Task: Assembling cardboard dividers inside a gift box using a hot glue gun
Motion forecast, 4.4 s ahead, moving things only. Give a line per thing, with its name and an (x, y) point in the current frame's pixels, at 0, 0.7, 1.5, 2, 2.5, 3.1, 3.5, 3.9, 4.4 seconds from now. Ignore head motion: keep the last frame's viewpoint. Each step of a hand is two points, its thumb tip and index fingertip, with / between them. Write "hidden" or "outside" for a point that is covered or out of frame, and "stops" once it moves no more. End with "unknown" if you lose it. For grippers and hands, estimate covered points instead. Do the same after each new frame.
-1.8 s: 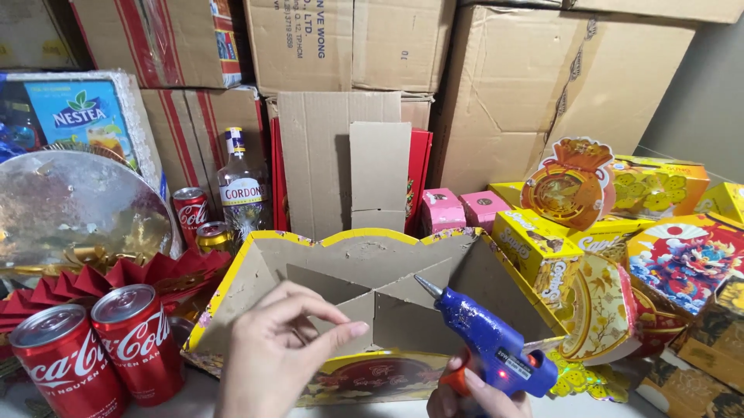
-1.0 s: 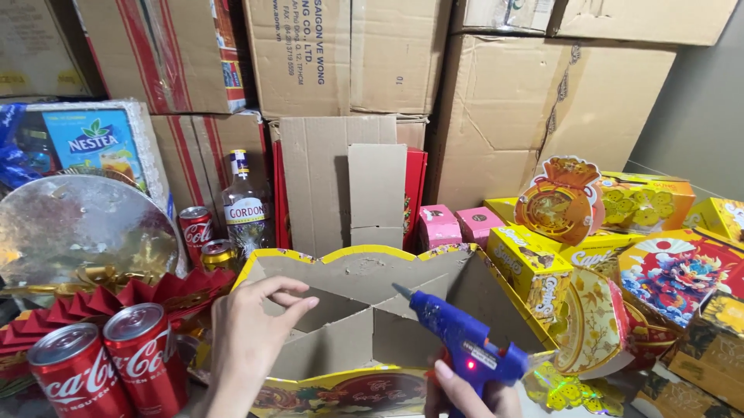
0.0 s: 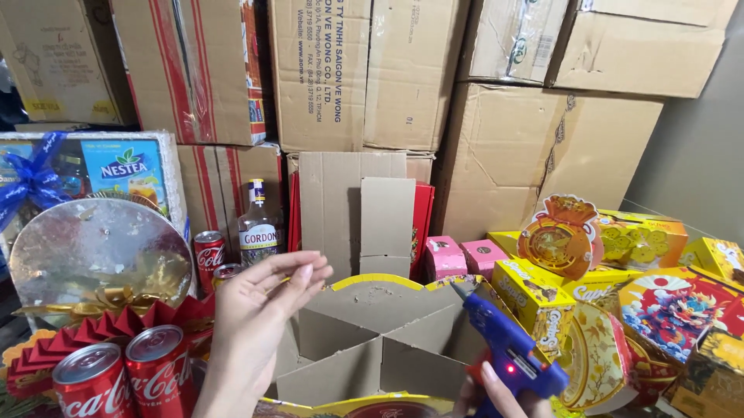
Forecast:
blue hot glue gun: (508, 345) (504, 357) stops
left hand: (312, 271)/(317, 256) (285, 303)/(303, 292) (287, 282)/(295, 278) (295, 280)/(300, 287) (291, 299)/(311, 284) (306, 323)/(325, 304) (296, 326)/(307, 310) (294, 324)/(307, 312) (346, 318)/(353, 314)
right hand: (481, 366)/(488, 353) (475, 380)/(473, 372) (475, 384)/(474, 373) (474, 387)/(466, 379) (474, 387)/(466, 382) (473, 390)/(475, 375) (473, 390)/(475, 375) (472, 391)/(475, 373) (476, 389)/(480, 378)

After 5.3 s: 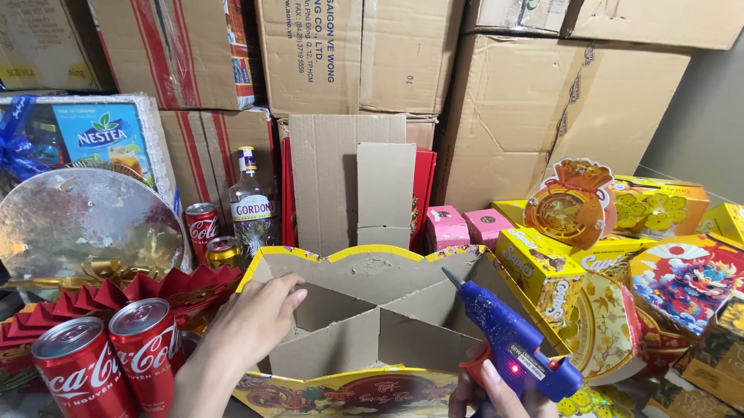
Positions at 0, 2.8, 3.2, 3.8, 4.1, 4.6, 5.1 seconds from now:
blue hot glue gun: (508, 333) hidden (388, 360) stops
large brown cardboard sheet: (342, 183) (342, 183) (340, 186) (368, 104) outside (364, 201) (381, 274)
left hand: (300, 294)/(300, 288) (283, 253)/(283, 254) (279, 254)/(277, 252) (275, 251)/(276, 252) (300, 253)/(297, 248) (191, 264)/(179, 228) (226, 283)/(210, 245)

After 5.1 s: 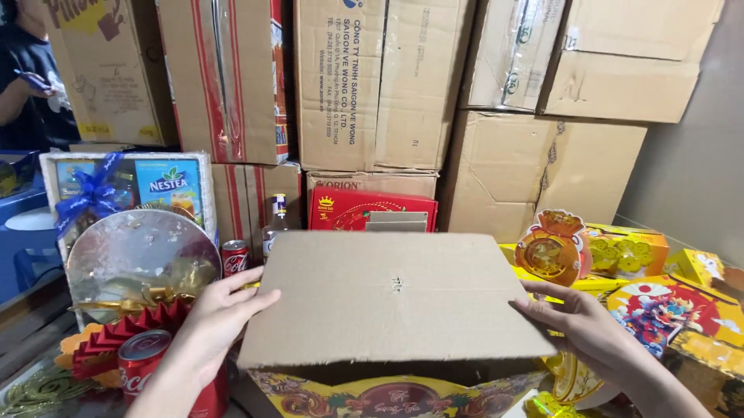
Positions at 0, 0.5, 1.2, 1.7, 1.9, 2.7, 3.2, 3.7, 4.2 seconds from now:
large brown cardboard sheet: (393, 295) (401, 327) (412, 328) (403, 333) (402, 331) (400, 336) (397, 340) (398, 339) (400, 334)
left hand: (278, 294)/(261, 266) (241, 343)/(280, 318) (257, 344)/(293, 338) (353, 360)/(351, 333) (391, 380)/(389, 333) (387, 354)/(376, 319) (392, 368)/(383, 324) (398, 363)/(389, 336) (411, 367)/(394, 327)
right hand: (523, 302)/(513, 285) (524, 336)/(514, 303) (532, 316)/(513, 312) (499, 322)/(472, 306) (506, 318)/(462, 303) (468, 362)/(433, 322) (466, 369)/(429, 333) (473, 374)/(442, 332) (467, 365)/(443, 330)

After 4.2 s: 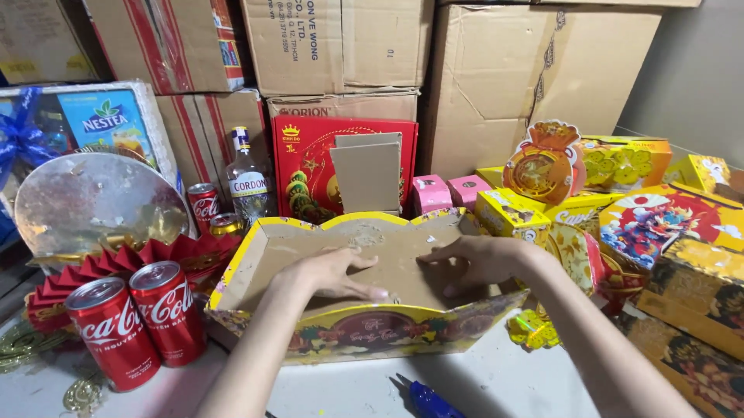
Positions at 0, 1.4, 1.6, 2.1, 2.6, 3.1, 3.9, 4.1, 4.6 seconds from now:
small slotted grey cardboard strips: (367, 174) (367, 174) (367, 174) (367, 174) (367, 174) (362, 158) (364, 172) stops
left hand: (389, 299)/(374, 262) (386, 282)/(377, 264) (385, 282)/(377, 262) (382, 283)/(377, 259) (381, 282)/(374, 258) (377, 278)/(373, 260) stops
right hand: (449, 293)/(426, 260) (451, 270)/(446, 260) (454, 252)/(448, 253) (440, 292)/(434, 295) (436, 247)/(434, 225) (384, 155)/(391, 168) (419, 241)/(417, 250) (462, 398)/(459, 397) (497, 382)/(503, 396)

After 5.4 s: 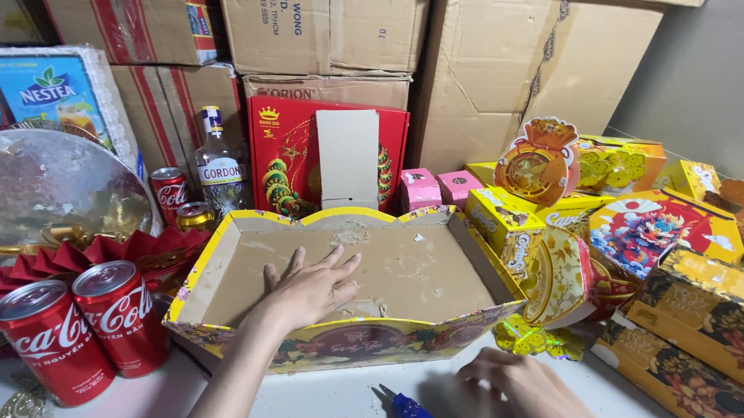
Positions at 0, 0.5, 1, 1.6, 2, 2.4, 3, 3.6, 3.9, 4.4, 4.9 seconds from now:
right hand: (475, 390)/(461, 386) (377, 408)/(388, 402) (393, 416)/(389, 416) (367, 393)/(368, 389) (485, 365)/(495, 364) (506, 364)/(510, 367) (497, 380)/(489, 378) outside outside (351, 403)/(361, 402) outside

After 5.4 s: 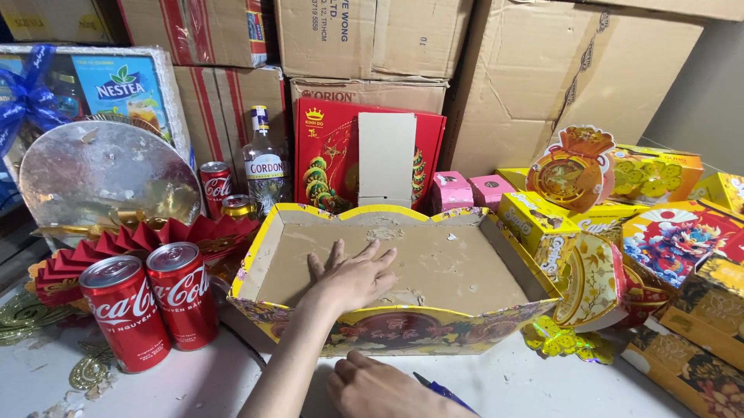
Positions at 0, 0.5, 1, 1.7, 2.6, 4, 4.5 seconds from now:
right hand: (333, 399)/(335, 379) (321, 414)/(341, 417) (315, 415)/(327, 417) (506, 361)/(508, 368) (537, 360)/(536, 368) (529, 380)/(525, 382) (542, 364)/(543, 367)

